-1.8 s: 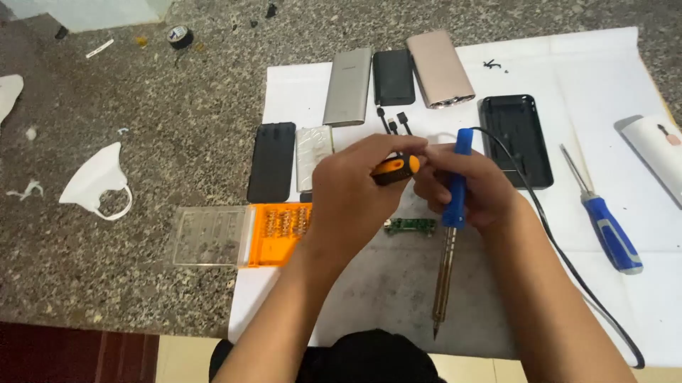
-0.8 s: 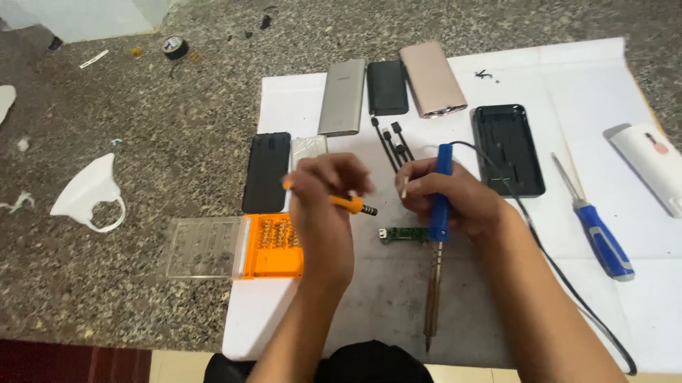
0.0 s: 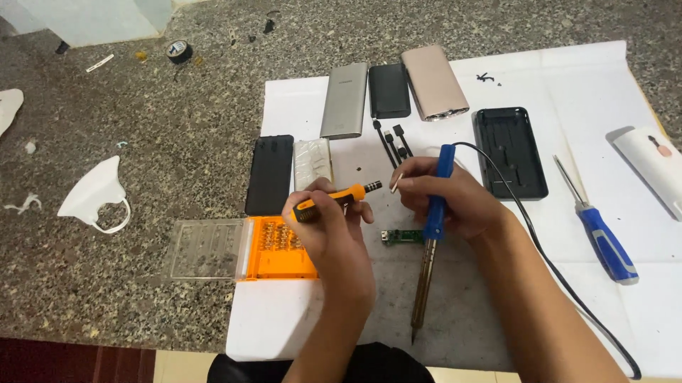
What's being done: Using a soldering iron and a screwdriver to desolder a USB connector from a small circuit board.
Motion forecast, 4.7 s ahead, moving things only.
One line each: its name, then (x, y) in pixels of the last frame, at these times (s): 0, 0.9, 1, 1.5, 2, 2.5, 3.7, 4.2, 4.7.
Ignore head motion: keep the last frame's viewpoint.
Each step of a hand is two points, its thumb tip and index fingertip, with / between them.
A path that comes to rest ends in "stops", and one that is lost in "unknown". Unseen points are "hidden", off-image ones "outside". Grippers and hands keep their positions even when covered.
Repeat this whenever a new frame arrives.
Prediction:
blue-handled soldering iron: (432, 238) (422, 225) (421, 224) (424, 222) (426, 226) (428, 225) (479, 191) (483, 184) (476, 184)
orange and black screwdriver: (335, 200) (360, 197) (362, 198) (361, 199) (360, 201) (362, 201) (351, 216) (358, 214) (362, 215)
small metal screwdriver bit: (396, 184) (401, 165) (401, 165) (402, 166) (402, 171) (404, 171) hidden hidden hidden
left hand: (312, 194)/(307, 194) (366, 189)/(342, 194) (373, 191)/(346, 194) (370, 192)/(345, 194) (374, 192)/(345, 197) (376, 192)/(351, 190) (359, 211)/(342, 184) (369, 214)/(341, 177) (382, 218)/(365, 186)
right hand: (404, 180)/(395, 183) (406, 159)/(398, 159) (406, 158)/(397, 160) (410, 147)/(401, 161) (405, 154)/(412, 170) (405, 157)/(410, 171) (538, 97)/(515, 147) (551, 97)/(528, 145) (547, 97)/(523, 149)

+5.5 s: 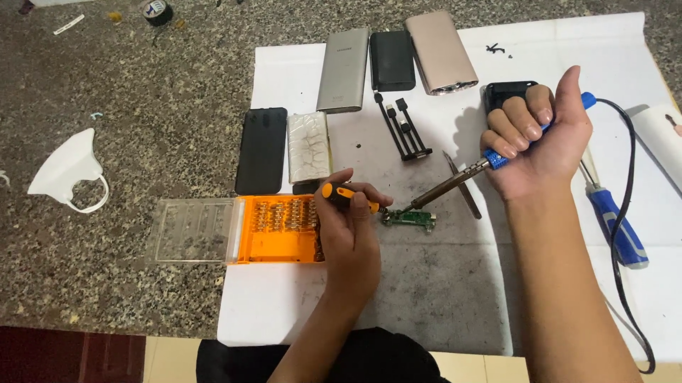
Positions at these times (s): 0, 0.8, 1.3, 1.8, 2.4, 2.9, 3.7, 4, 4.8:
blue-handled soldering iron: (489, 162) (485, 164) (486, 163) (454, 217) (448, 222) (448, 223) (445, 222) (442, 219) (437, 223)
orange and black screwdriver: (351, 199) (351, 202) (351, 200) (344, 209) (331, 210) (346, 208) (349, 212) stops
left hand: (357, 194)/(355, 175) (358, 195)/(354, 177) (358, 196)/(354, 178) (353, 211)/(332, 211) (335, 214)/(321, 209) (356, 207)/(341, 202) (373, 211)/(336, 213) stops
right hand: (575, 67)/(545, 126) (570, 70)/(541, 128) (574, 68)/(542, 127) (420, 171)/(404, 159) (405, 166)/(416, 177) (411, 177)/(401, 172) (409, 165)/(398, 165) (410, 162)/(406, 169) (401, 170)/(413, 174)

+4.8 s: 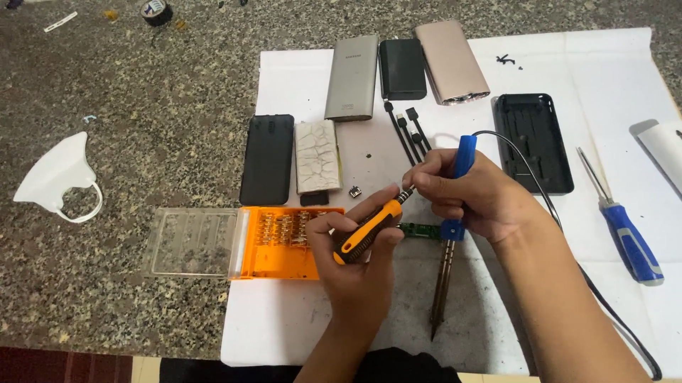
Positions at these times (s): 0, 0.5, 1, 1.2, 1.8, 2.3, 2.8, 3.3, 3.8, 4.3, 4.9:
blue-handled soldering iron: (452, 237) (445, 240) (511, 187) (521, 178) (506, 177) stops
orange and black screwdriver: (371, 229) (361, 225) (355, 215) (358, 215) (362, 212) stops
left hand: (396, 230)/(354, 227) (381, 221)/(347, 223) (365, 209)/(349, 200) (368, 209)/(353, 197) (373, 207)/(358, 198) (379, 208)/(360, 199) (388, 210)/(372, 197) stops
right hand: (415, 182)/(427, 186) (406, 188)/(419, 190) (554, 87)/(551, 118) (590, 86)/(581, 128) (580, 83)/(570, 137) (584, 82)/(572, 137) stops

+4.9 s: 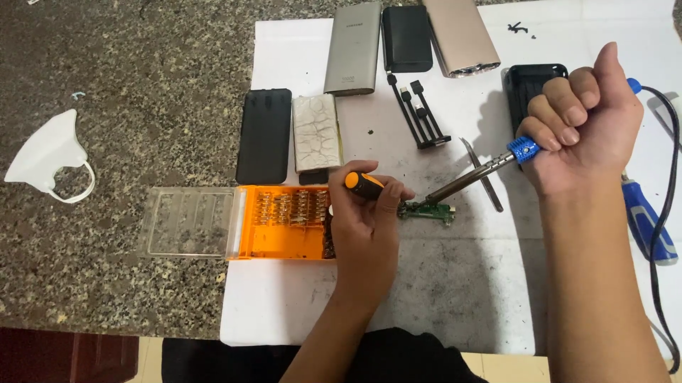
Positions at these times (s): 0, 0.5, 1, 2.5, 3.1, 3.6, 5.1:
orange and black screwdriver: (367, 187) (366, 187) (367, 188) (366, 192) (360, 192) (360, 190) (364, 211)
left hand: (394, 185)/(378, 169) (394, 184)/(378, 169) (393, 185)/(377, 169) (386, 188)/(368, 173) (380, 189)/(363, 165) (381, 189)/(364, 164) (382, 213)/(364, 194)
right hand: (609, 43)/(590, 105) (612, 44)/(593, 105) (612, 44)/(595, 103) (625, 43)/(605, 103) (610, 45)/(587, 107) (611, 44)/(585, 106) (636, 56)/(602, 103)

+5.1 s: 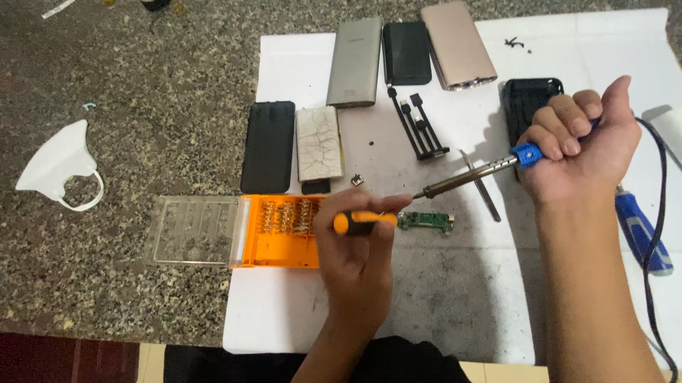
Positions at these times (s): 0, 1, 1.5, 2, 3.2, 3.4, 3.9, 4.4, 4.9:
blue-handled soldering iron: (519, 156) (472, 220) (477, 202) (484, 194) (478, 197) (478, 197) (477, 201) (473, 206) (486, 191)
orange and black screwdriver: (364, 222) (376, 199) (382, 189) (288, 257) (290, 259) (290, 260) (289, 261) (298, 268) (298, 268)
small metal screwdriver bit: hidden (427, 147) (457, 125) (483, 106) (469, 115) (466, 112) (463, 132) (461, 153) hidden
left hand: (382, 225)/(364, 205) (401, 192)/(365, 212) (408, 186)/(370, 198) (302, 265)/(298, 249) (293, 264)/(301, 244) (269, 262)/(293, 244) (287, 263)/(292, 249) (452, 178)/(454, 146) (368, 184)/(373, 178)
right hand: (626, 74)/(594, 118) (448, 142)/(433, 145) (480, 112)/(474, 124) (493, 102)/(491, 102) (484, 108)/(464, 105) (483, 113)/(460, 102) (482, 119)/(474, 111) (472, 148)/(497, 135) (549, 68)/(528, 118)

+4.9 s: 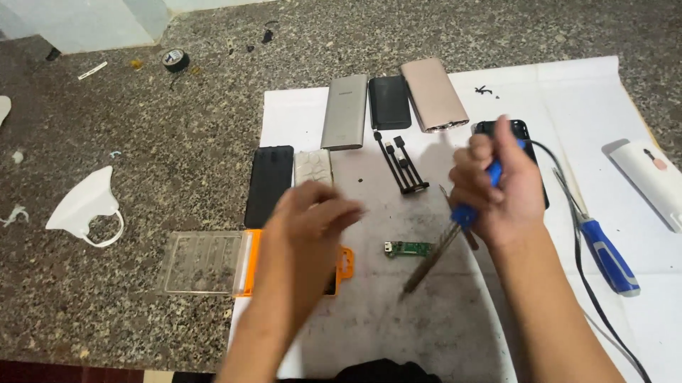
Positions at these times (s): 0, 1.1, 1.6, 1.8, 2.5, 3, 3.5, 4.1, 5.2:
blue-handled soldering iron: (460, 219) (476, 194) (475, 194) (475, 194) (475, 193) (505, 185) (540, 228) (511, 229) (629, 224)
left hand: (357, 216)/(360, 210) (311, 273)/(312, 264) (342, 302)/(314, 264) (340, 298)/(311, 264) (338, 295)/(313, 263) (333, 300)/(308, 264) (325, 300)/(310, 277) stops
right hand: (503, 117)/(487, 157) (553, 114)/(528, 155) (550, 113)/(528, 157) (550, 115)/(529, 158) (545, 115)/(530, 156) (632, 146)/(536, 175) (632, 231)/(578, 234) (539, 283)/(537, 271) (667, 255)/(671, 241)

